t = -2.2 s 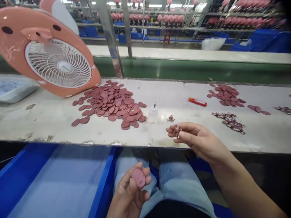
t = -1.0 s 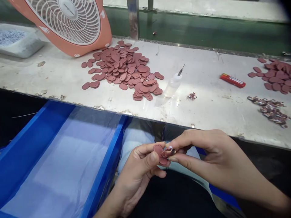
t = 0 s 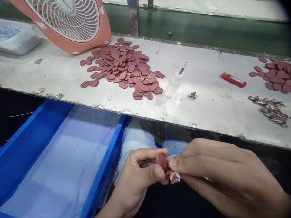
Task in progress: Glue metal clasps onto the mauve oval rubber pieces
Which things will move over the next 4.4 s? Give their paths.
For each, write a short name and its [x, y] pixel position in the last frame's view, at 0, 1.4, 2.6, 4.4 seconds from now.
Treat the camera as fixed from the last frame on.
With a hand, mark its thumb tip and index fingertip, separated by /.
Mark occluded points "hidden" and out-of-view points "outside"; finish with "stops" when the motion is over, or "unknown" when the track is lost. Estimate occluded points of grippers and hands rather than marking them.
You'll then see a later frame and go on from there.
mauve oval rubber piece: [162, 162] [164, 162] [158, 148] hidden
small metal clasp: [174, 177] [178, 181] [164, 155] hidden
left hand: [167, 170]/[167, 155] [170, 172]/[166, 153] [160, 145]/[163, 143] [114, 127]/[130, 132]
right hand: [180, 174]/[172, 176] [182, 173]/[175, 179] [171, 154]/[163, 155] unknown

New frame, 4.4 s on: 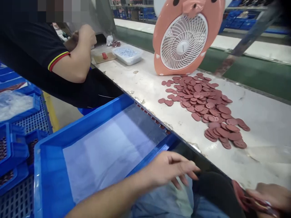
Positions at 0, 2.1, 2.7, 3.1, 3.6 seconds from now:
mauve oval rubber piece: hidden [212, 172] [203, 176] [201, 182] [202, 187]
small metal clasp: hidden [222, 177] [211, 182] [210, 184] [207, 184]
left hand: [193, 157]/[196, 167] [160, 131]/[160, 132] [209, 193]/[203, 165] [200, 178]/[210, 183] [194, 173]/[192, 162]

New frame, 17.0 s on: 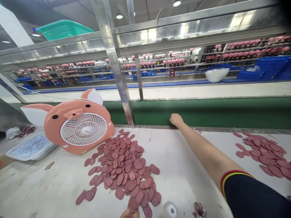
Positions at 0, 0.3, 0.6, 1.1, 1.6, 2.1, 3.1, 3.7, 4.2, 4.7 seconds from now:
small metal clasp: hidden [183, 123] hidden outside hidden hidden hidden hidden outside outside
right hand: [166, 117]/[169, 116] [180, 121]/[179, 121] unknown

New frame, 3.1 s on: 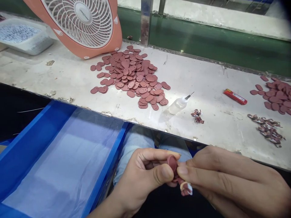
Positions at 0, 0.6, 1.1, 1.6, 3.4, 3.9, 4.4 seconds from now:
mauve oval rubber piece: [172, 165] [169, 163] [155, 158] [147, 146] hidden hidden hidden
small metal clasp: [185, 187] [177, 175] [160, 160] [151, 151] hidden hidden hidden
left hand: [175, 170]/[180, 161] [169, 161]/[176, 157] [150, 151]/[162, 158] [133, 142]/[152, 138] [82, 108]/[77, 108] [78, 108]/[73, 108] [96, 122]/[85, 114]
right hand: [195, 184]/[178, 180] [185, 173]/[174, 173] [171, 166]/[161, 156] [156, 154]/[149, 150] unknown

